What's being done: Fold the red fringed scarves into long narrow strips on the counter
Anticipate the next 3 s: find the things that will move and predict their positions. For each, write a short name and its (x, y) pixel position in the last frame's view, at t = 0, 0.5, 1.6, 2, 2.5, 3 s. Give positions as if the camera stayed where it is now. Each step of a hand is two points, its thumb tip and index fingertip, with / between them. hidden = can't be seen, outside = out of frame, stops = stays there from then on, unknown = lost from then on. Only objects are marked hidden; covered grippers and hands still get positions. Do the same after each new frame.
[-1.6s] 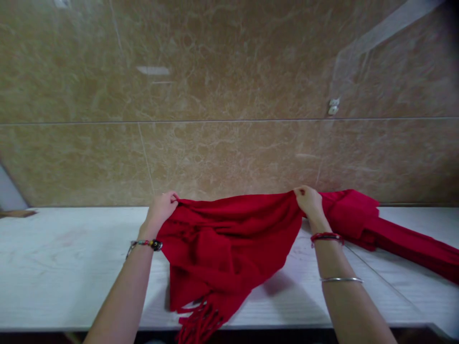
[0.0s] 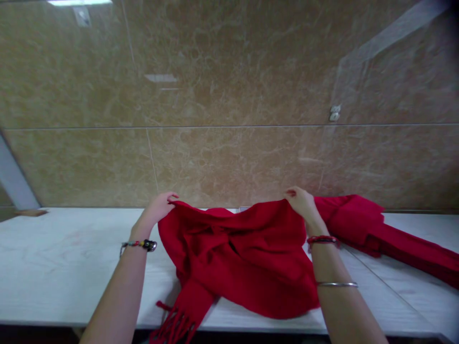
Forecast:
red fringed scarf: (240, 256) (235, 264) (236, 253) (240, 250) (251, 246) (253, 259)
left hand: (172, 206)/(180, 199) (202, 202)/(202, 204) (213, 203)/(212, 206) (216, 215)/(219, 203) (156, 203)/(163, 197) unknown
right hand: (284, 194)/(282, 191) (213, 210)/(208, 206) (253, 187)/(251, 192) (256, 190)/(251, 189) (300, 202)/(297, 200) (257, 220)/(250, 211)

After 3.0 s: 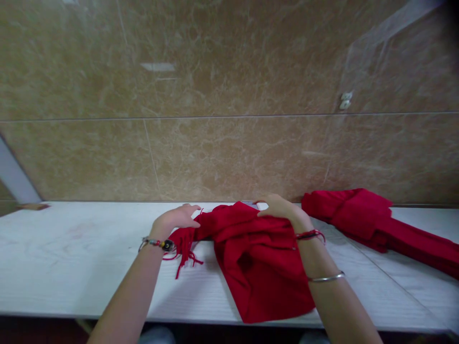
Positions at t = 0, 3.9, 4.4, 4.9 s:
red fringed scarf: (255, 253) (223, 241) (224, 242) (213, 236)
right hand: (260, 214)/(252, 204) (263, 205)/(251, 204) (258, 204)/(252, 198) (233, 235)/(238, 235)

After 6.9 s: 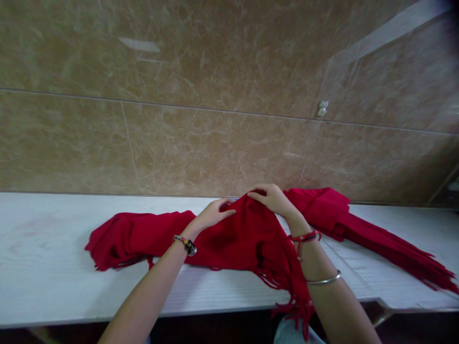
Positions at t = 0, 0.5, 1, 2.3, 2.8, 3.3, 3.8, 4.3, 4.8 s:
red fringed scarf: (212, 244) (194, 216) (199, 210) (203, 215) (203, 242) (203, 243) (196, 244) stops
right hand: (249, 194)/(246, 196) (267, 208)/(263, 209) (281, 190)/(287, 189) (303, 168)/(307, 169) (268, 196)/(265, 195) (252, 210)/(251, 204) (256, 212)/(255, 205) (257, 213)/(256, 206) (249, 233)/(249, 218)

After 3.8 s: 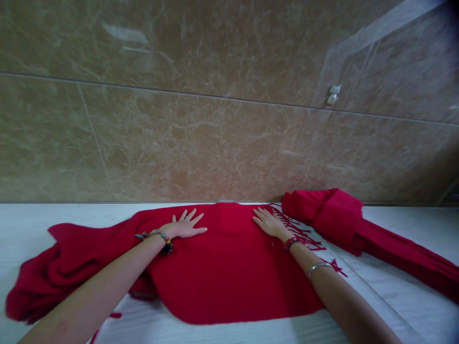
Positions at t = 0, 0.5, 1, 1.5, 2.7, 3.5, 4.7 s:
red fringed scarf: (183, 266) (183, 266) (183, 266) (183, 266) (187, 251) (180, 245) (157, 261)
right hand: (255, 220)/(254, 212) (256, 221)/(255, 212) (246, 251)/(247, 231) (275, 256)/(269, 240) (336, 298)/(327, 303) (292, 256)/(282, 238) (254, 221)/(254, 215)

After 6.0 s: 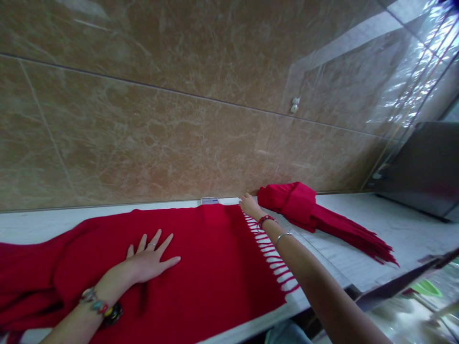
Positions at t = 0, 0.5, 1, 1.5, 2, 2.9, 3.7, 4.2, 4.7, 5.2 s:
red fringed scarf: hidden (109, 265) (109, 265) (111, 265) (108, 265) (108, 265) (128, 280) (52, 292) (41, 305) (41, 305)

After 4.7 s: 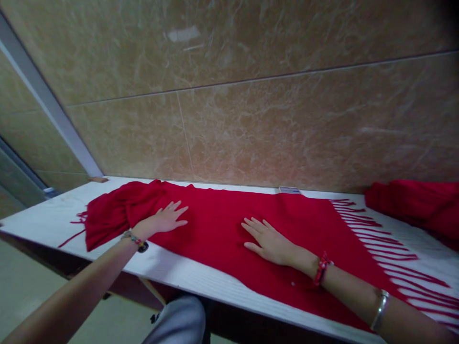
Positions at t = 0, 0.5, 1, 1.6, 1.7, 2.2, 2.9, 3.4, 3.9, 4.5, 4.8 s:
red fringed scarf: (212, 227) (212, 227) (210, 217) (207, 214) (205, 212) (206, 205) (201, 202) (217, 220) (218, 226) (219, 214) (225, 217)
right hand: (246, 246)/(242, 226) (299, 278)/(281, 251) (310, 287)/(292, 264) (344, 260)/(316, 246) (365, 258)/(333, 246) (426, 285)/(413, 291) (416, 269)/(407, 274) outside (458, 231)/(443, 235) (374, 212)/(367, 212) (354, 229)/(346, 217)

